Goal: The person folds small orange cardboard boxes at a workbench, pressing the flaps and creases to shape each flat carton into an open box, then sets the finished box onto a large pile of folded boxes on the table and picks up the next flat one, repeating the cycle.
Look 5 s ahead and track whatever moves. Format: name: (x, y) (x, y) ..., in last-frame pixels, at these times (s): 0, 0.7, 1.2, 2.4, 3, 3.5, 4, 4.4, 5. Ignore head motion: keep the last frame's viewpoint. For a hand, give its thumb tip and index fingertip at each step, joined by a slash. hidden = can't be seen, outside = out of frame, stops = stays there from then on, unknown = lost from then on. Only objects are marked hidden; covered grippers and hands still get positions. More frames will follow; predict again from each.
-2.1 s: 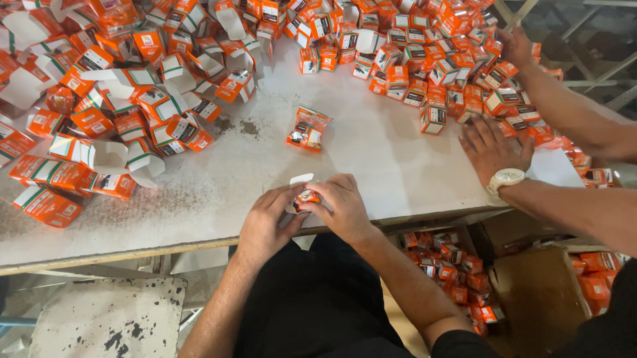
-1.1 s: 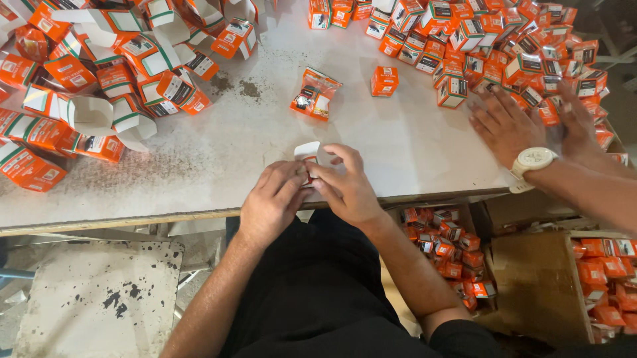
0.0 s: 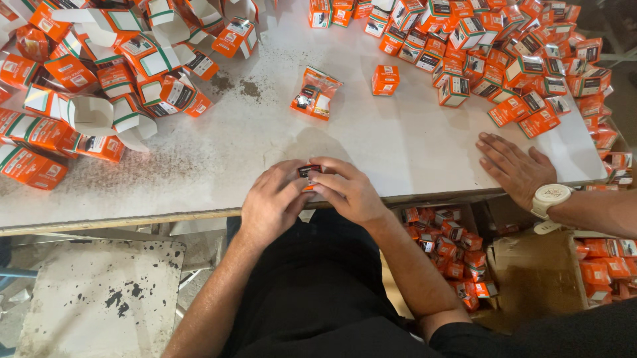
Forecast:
small orange carton: (310, 178) (427, 79) stops
small orange carton: (185, 95) (185, 95) (248, 101) (294, 171) (283, 162) (298, 160) (297, 162) (303, 161) (302, 158)
orange plastic packet: (316, 92) (309, 95) (317, 126) hidden hidden (325, 158) (301, 164) stops
left hand: (306, 195)/(305, 179) (188, 119)/(167, 96) (251, 117)/(252, 80) (295, 193)/(292, 166) (295, 181)/(281, 148) (306, 183)/(292, 145) (310, 184)/(299, 147) (304, 181)/(290, 153) (300, 181)/(294, 161)
right hand: (316, 187)/(312, 175) (315, 107)/(320, 77) (321, 127)/(311, 115) (309, 172)/(305, 158) (303, 166)/(294, 143) (323, 160)/(330, 126) (309, 166)/(307, 161) (306, 177)/(310, 160) (303, 175)/(304, 155)

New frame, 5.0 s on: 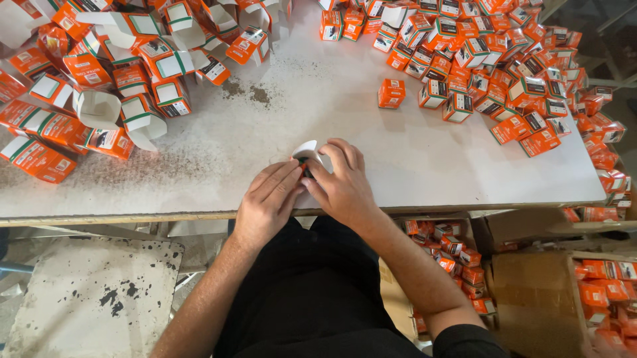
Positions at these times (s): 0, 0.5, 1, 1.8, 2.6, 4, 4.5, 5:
small orange carton: (248, 46) (248, 46) (248, 46) (248, 46) (248, 46) (255, 40) (267, 130) (271, 154)
left hand: (303, 188)/(299, 167) (298, 190)/(302, 173) (299, 188)/(299, 161) (299, 187)/(301, 172) (302, 188)/(297, 170) (276, 57)/(270, 19) (277, 162)/(279, 129) (284, 187)/(283, 160)
right hand: (306, 182)/(308, 162) (310, 188)/(308, 157) (306, 183)/(311, 139) (310, 170)/(308, 156) (310, 181)/(298, 166) (369, 83)/(379, 62) (255, 11)/outside outside

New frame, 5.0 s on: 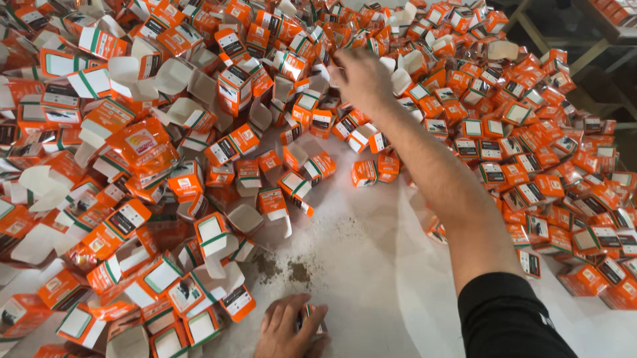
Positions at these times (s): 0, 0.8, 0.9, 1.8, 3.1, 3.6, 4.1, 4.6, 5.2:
small orange carton: (311, 320) (312, 310) (311, 297) (295, 298) outside outside outside outside outside
orange plastic packet: hidden hidden hidden hidden outside outside (403, 346) outside outside
left hand: (322, 338)/(320, 310) (307, 314)/(318, 293) (307, 319)/(317, 294) (315, 292)/(281, 267) outside outside outside/(358, 351) outside outside/(363, 349)
right hand: (328, 69)/(336, 54) (313, 123)/(304, 97) (306, 139)/(302, 114) unknown

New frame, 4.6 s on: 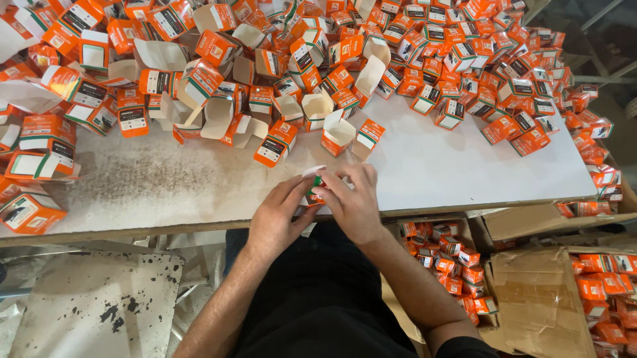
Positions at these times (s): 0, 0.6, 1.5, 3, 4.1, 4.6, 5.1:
small orange carton: (313, 189) (311, 189) (308, 186) (308, 189) (319, 194) (477, 134) (477, 134)
orange plastic packet: (317, 186) (312, 198) (309, 189) hidden hidden hidden hidden
small orange carton: (336, 134) (336, 134) (336, 134) (336, 134) (336, 134) (336, 134) (336, 154)
orange plastic packet: hidden hidden hidden hidden hidden (288, 11) (384, 164)
left hand: (316, 209)/(312, 177) (316, 209)/(312, 177) (310, 210)/(297, 190) (308, 208)/(303, 195) (302, 213)/(309, 199) (294, 31)/(287, 4) (365, 143)/(371, 121)
right hand: (317, 191)/(323, 172) (311, 193)/(319, 181) (318, 201)/(316, 185) (315, 191)/(319, 170) (327, 214)/(324, 194) (370, 186)/(375, 169) (354, 185)/(391, 155)

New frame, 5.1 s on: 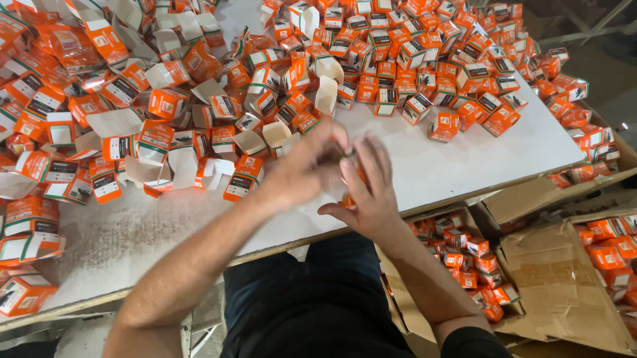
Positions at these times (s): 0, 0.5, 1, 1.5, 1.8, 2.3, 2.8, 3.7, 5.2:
small orange carton: (308, 176) (311, 194) (289, 216) (290, 214) (286, 213) (291, 210) (293, 214) (291, 210) (423, 128)
orange plastic packet: (353, 177) (362, 209) (316, 208) (332, 200) (287, 206) (294, 216) (296, 218) hidden hidden
left hand: (331, 160)/(331, 138) (290, 211)/(299, 198) (285, 241)/(276, 219) (299, 230)/(282, 196) (300, 230)/(277, 197) (300, 231)/(285, 204) (302, 230)/(288, 207) (295, 229)/(285, 216) (251, 87)/(252, 77)
right hand: (331, 203)/(354, 169) (342, 200)/(354, 201) (302, 206)/(305, 196) (323, 222)/(333, 195) (306, 230)/(288, 213) (307, 228)/(291, 211) (301, 215)/(296, 206) (301, 217)/(292, 205) (370, 193)/(371, 175)

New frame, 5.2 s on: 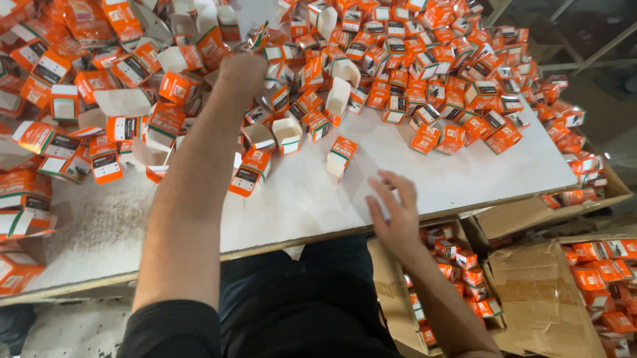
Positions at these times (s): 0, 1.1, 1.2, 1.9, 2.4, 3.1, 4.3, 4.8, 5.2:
small orange carton: (340, 157) (340, 157) (348, 148) (307, 186) (302, 215) (295, 205) (292, 205) (291, 204) (291, 199)
orange plastic packet: (255, 40) (379, 200) (395, 194) (368, 197) (321, 197) (330, 196) (300, 205) hidden hidden
left hand: (260, 80)/(262, 70) (371, 189)/(375, 170) (351, 165)/(369, 143) (308, 204)/(288, 172) (301, 229)/(288, 209) (302, 222)/(289, 193) (304, 220)/(296, 197) (302, 223)/(296, 203) (297, 223)/(301, 203)
right hand: (371, 198)/(374, 179) (385, 188)/(373, 174) (402, 180)/(391, 174) (370, 193)/(365, 179) (313, 198)/(319, 188) (319, 210)/(327, 184) (311, 205)/(300, 196) (309, 219)/(298, 193) (313, 215)/(305, 182)

